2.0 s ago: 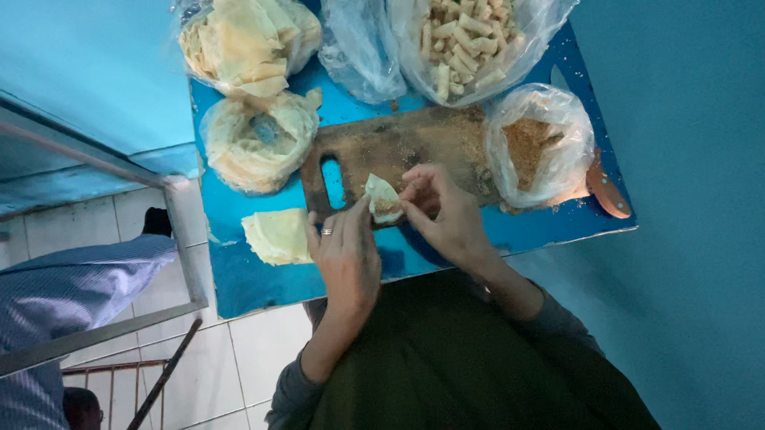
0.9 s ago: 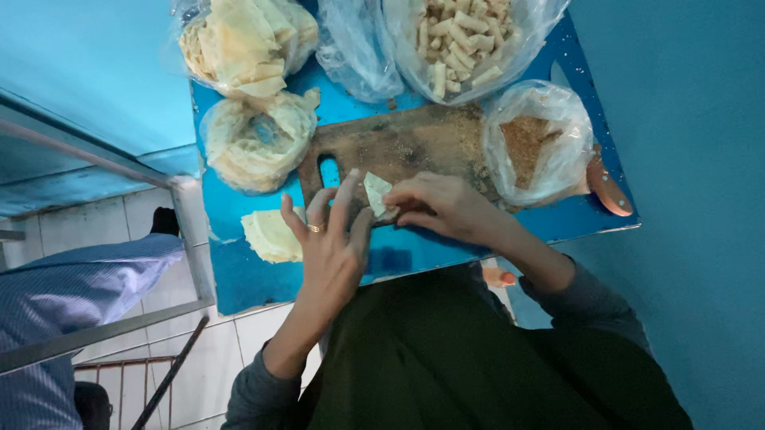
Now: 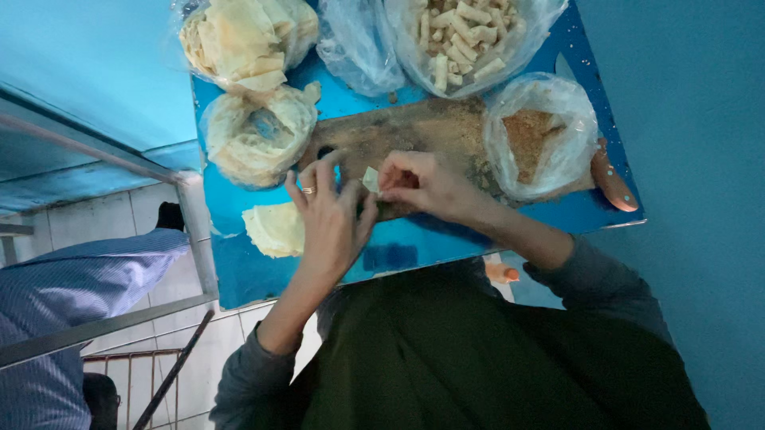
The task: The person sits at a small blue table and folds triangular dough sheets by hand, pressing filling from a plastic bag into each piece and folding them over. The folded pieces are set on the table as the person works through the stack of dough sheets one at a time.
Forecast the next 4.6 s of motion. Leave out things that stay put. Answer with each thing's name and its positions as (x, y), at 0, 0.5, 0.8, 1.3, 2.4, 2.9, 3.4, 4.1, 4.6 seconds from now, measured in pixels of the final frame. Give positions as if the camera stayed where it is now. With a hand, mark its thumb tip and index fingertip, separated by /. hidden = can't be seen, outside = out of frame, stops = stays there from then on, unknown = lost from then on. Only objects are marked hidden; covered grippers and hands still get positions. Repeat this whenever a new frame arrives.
dough sheet wrapped around filling: (372, 183) (374, 183) (372, 178) (369, 178) (369, 177) (370, 169) (365, 164) hidden hidden
small stack of dough sheets: (276, 228) (276, 228) (276, 228) (276, 228) (276, 228) (276, 228) (276, 228) (303, 228) (435, 145)
left hand: (370, 201)/(360, 193) (367, 206)/(362, 198) (368, 192)/(362, 175) (367, 193)/(363, 184) (335, 181)/(321, 148) (268, 247)/(241, 228) (284, 233)/(257, 214) (295, 231)/(281, 224) (309, 239)/(290, 221)
right hand: (386, 198)/(386, 185) (394, 207)/(390, 193) (384, 188)/(382, 175) (377, 188)/(379, 172) (373, 169)/(369, 158) (387, 171)/(363, 145) (373, 169)/(361, 154) (358, 222)/(335, 139) (449, 139)/(438, 104)

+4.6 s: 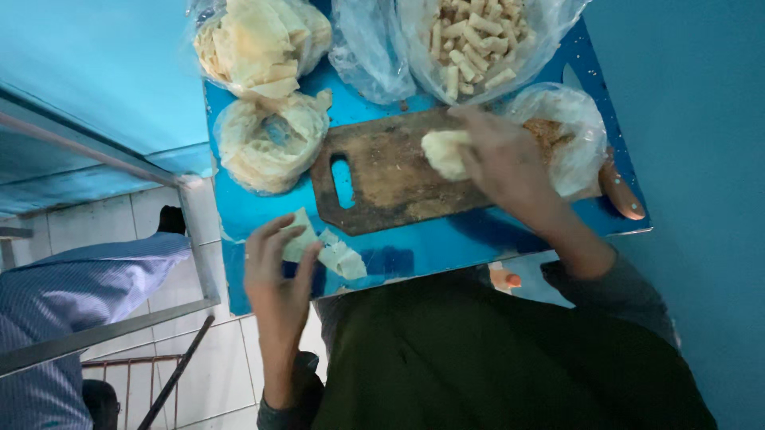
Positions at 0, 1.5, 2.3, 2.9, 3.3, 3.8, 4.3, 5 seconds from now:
small stack of dough sheets: (447, 153) (385, 222) (335, 238) (381, 232) (376, 233) (375, 231) (370, 241) (380, 244)
left hand: (318, 244)/(300, 227) (378, 226)/(372, 211) (323, 247)/(317, 236) (374, 251)/(368, 233) (363, 240)/(370, 226) (374, 238)/(372, 227) (365, 245)/(366, 238) (374, 246)/(370, 232)
right hand: (458, 147)/(448, 112) (400, 204)/(397, 174) (392, 197)/(389, 178) (392, 230)/(387, 214) (390, 249)/(391, 216) (406, 233)/(406, 203) (413, 229)/(422, 202) (416, 224)/(421, 201)

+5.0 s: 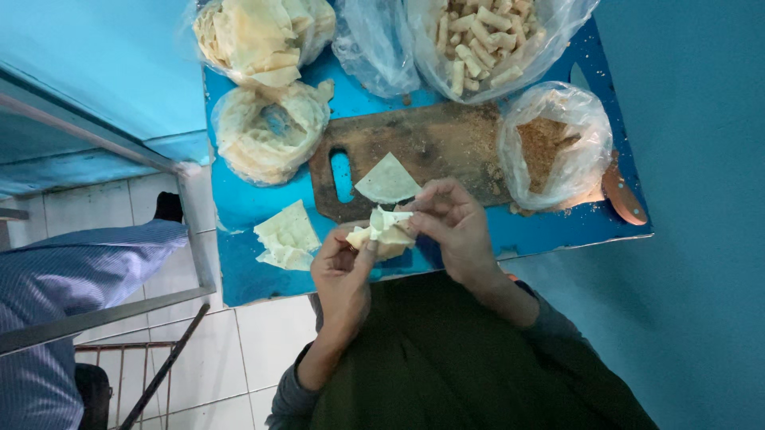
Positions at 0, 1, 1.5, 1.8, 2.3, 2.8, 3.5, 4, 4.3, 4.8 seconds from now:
small stack of dough sheets: (378, 240) (319, 228) (303, 240) stops
thin dough sheet piece: (392, 222) (389, 192) stops
small dough scrap: hidden hidden hidden hidden hidden (284, 92) (388, 178) (390, 181) stops
left hand: (372, 242)/(368, 228) (319, 240)/(307, 215) (390, 227)/(383, 209) (409, 222)/(391, 201) (420, 229)/(398, 197) (421, 229)/(399, 196) (423, 236)/(400, 202) (419, 237)/(399, 206) (416, 237)/(394, 205) (399, 236)/(388, 209)
right hand: (415, 221)/(421, 197) (394, 222)/(390, 199) (414, 209)/(412, 196) (418, 168)/(402, 143) (308, 122)/(304, 115) (320, 121)/(316, 132) (407, 165)/(386, 166) (414, 188)/(392, 153) (416, 191)/(392, 164) (557, 165)/(547, 137)

